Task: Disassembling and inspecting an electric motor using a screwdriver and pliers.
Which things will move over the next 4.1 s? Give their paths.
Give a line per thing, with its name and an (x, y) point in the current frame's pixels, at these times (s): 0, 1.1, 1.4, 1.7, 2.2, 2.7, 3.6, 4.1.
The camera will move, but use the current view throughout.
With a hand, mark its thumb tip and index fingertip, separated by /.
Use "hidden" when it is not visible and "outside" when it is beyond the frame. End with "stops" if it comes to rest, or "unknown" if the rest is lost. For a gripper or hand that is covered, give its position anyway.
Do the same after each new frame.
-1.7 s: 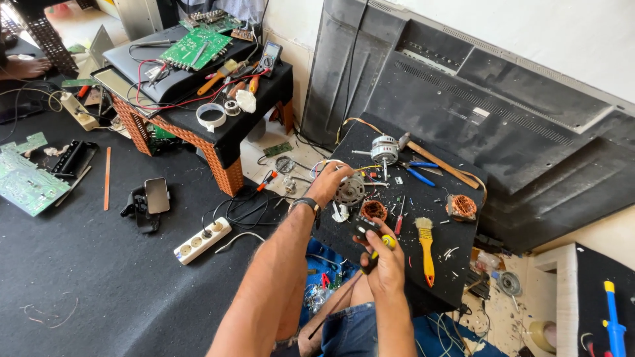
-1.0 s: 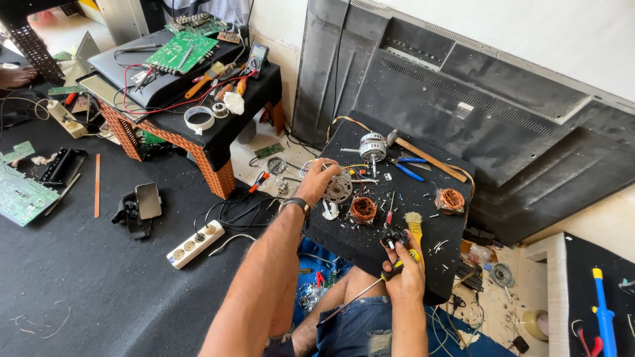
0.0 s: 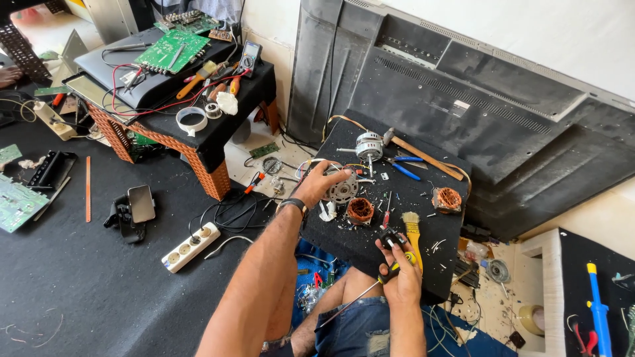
black plastic motor gearbox: (390, 239) (389, 240) (386, 239) (384, 239) (383, 238) (397, 231) (401, 216) (396, 213)
long yellow-and-black screwdriver: (379, 281) (378, 282) (377, 282) (376, 282) (376, 281) (389, 282) (394, 258) (390, 256)
left hand: (347, 173)/(340, 167) (354, 180)/(330, 165) (357, 184)/(339, 177) (361, 169)/(337, 177) (389, 216)/(382, 206) (403, 221)/(404, 223) (403, 198)/(403, 206) (405, 204)/(400, 204)
right hand: (396, 247)/(400, 233) (395, 247)/(397, 234) (392, 247)/(396, 234) (392, 248)/(397, 236) (387, 251)/(397, 239) (403, 247)/(413, 233) (417, 217)/(414, 219) (407, 219)/(408, 219)

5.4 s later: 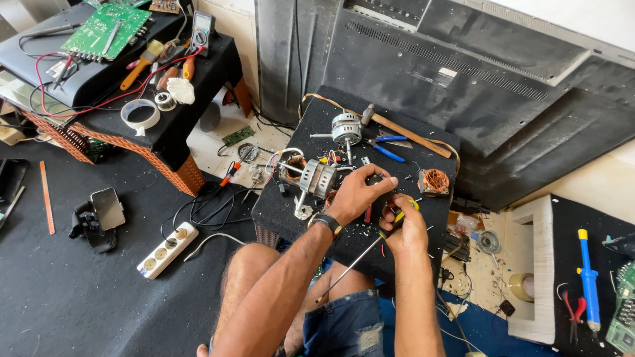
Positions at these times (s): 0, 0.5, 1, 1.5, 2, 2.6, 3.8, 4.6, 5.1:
black plastic motor gearbox: (381, 194) (384, 188) (387, 180) (384, 161) (366, 138) (382, 154) (395, 168) (409, 157) (397, 155)
long yellow-and-black screwdriver: (379, 239) (382, 235) (383, 237) (382, 253) (445, 249) (424, 248) (449, 247) stops
left hand: (396, 184)/(389, 180) (397, 177)/(393, 176) (403, 168)/(397, 168) (391, 149)/(388, 148) (354, 144)/(357, 121) (362, 163)/(379, 135) (383, 169)/(388, 154) (396, 157)/(405, 143) (366, 136)/(386, 137)
right hand: (397, 197)/(399, 198) (400, 194)/(403, 195) (403, 192)/(402, 197) (409, 207)/(402, 213) (511, 271)/(483, 254) (440, 261)/(448, 259) unknown

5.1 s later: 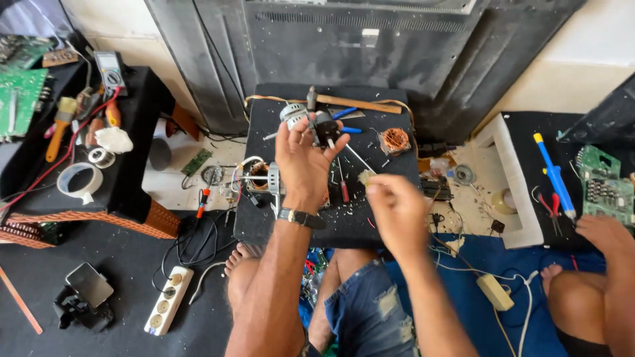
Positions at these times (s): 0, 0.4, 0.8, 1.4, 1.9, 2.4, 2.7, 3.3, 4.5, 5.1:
black plastic motor gearbox: (325, 130) (316, 131) (314, 137) (322, 151) (324, 152) (328, 147) (334, 154) stops
small red-handled screwdriver: (343, 184) (340, 183) (377, 178) (352, 187) (352, 180) (359, 180) (359, 176) (373, 179) (377, 175) (377, 174)
left hand: (288, 123)/(309, 116) (291, 121)/(307, 119) (300, 122)/(312, 117) (315, 131)/(319, 129) (318, 130)/(321, 129) (331, 132)/(324, 124) (332, 134)/(326, 130) (333, 134)/(329, 138) (327, 132)/(325, 140) (326, 132)/(325, 139)
right hand: (374, 189)/(381, 179) (336, 193)/(344, 189) (381, 195)/(381, 189) (359, 198)/(350, 196) (360, 192)/(351, 189) (359, 189)/(351, 175) (361, 185)/(351, 178) (378, 182)/(380, 156) (379, 175)/(390, 156) (380, 175)/(388, 157)

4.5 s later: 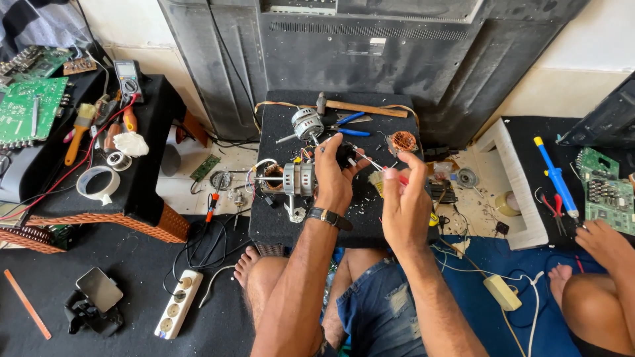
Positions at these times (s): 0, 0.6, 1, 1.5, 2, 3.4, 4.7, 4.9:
small red-handled screwdriver: (387, 173) (387, 172) (389, 172) (387, 176) (389, 178) (409, 193) (379, 183) (373, 182)
left hand: (338, 133)/(334, 140) (337, 133)/(335, 139) (334, 133)/(334, 139) (335, 135)/(334, 140) (338, 136)/(336, 140) (324, 129)/(334, 132) (335, 132)/(339, 132) (335, 134)/(334, 129)
right hand: (390, 172)/(400, 155) (390, 172)/(398, 156) (393, 172)/(399, 161) (390, 174)/(399, 165) (390, 171)/(401, 163) (407, 192)/(409, 183) (382, 182)/(377, 175) (382, 183)/(371, 175)

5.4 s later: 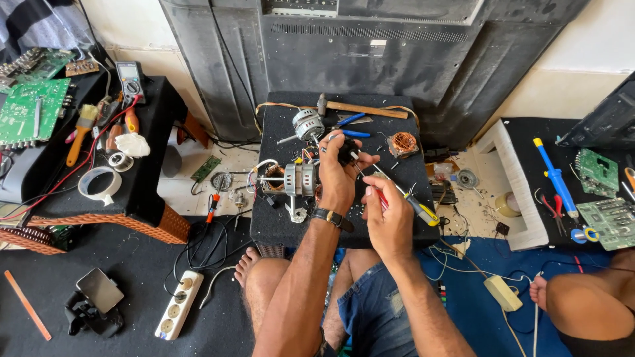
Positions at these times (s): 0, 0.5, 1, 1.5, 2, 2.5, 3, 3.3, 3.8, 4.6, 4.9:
black plastic motor gearbox: (346, 151) (350, 151) (360, 157) (356, 154) (354, 153) (352, 154) (350, 154) stops
small red-handled screwdriver: (374, 188) (380, 185) (384, 183) (391, 183) (388, 185) (383, 183) (380, 181) (383, 183) stops
left hand: (338, 135)/(337, 132) (342, 135)/(341, 133) (351, 137)/(352, 138) (345, 136)/(346, 141) (343, 134)/(341, 135) (345, 134)/(340, 136) (344, 134)/(337, 136) (344, 135)/(337, 136) (342, 134)/(336, 136) (326, 133)/(337, 136) (315, 137)/(337, 136)
right hand: (370, 189)/(363, 179) (383, 182)/(380, 168) (371, 179)/(380, 177) (391, 179)/(378, 174) (389, 183)/(383, 177) (390, 180)/(388, 167) (389, 180)/(383, 169) (381, 185)/(378, 176) (387, 184)/(389, 168) (384, 187)/(391, 173) (387, 186)/(390, 176)

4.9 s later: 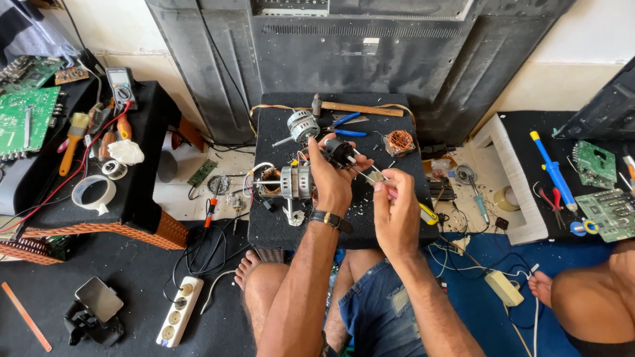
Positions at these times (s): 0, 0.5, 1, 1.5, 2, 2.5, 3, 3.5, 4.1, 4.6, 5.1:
black plastic motor gearbox: (338, 152) (335, 151) (335, 151) (335, 153) (333, 152) (338, 151) (354, 157) (340, 153) (337, 154) (341, 155) (345, 154)
small red-handled screwdriver: (379, 184) (378, 184) (378, 182) (377, 184) (380, 187) (387, 177) (369, 158) (377, 184) (394, 187) (379, 194) (364, 193)
left hand: (306, 137)/(329, 135) (304, 137)/(327, 135) (305, 137)/(326, 135) (304, 138)/(325, 137) (304, 138)/(324, 136) (317, 139)/(329, 137) (341, 142)/(344, 138) (328, 135)/(325, 138) (316, 139)/(330, 137) (321, 142)/(337, 136) (328, 145)/(341, 136)
right hand: (380, 184)/(383, 174) (383, 184)/(387, 173) (378, 185)/(384, 168) (379, 185)/(385, 168) (382, 191)/(389, 174) (373, 182)/(374, 177) (361, 172)/(358, 177) (367, 190)/(367, 192) (398, 196)/(390, 189) (387, 206)/(377, 195) (369, 199)/(360, 191)

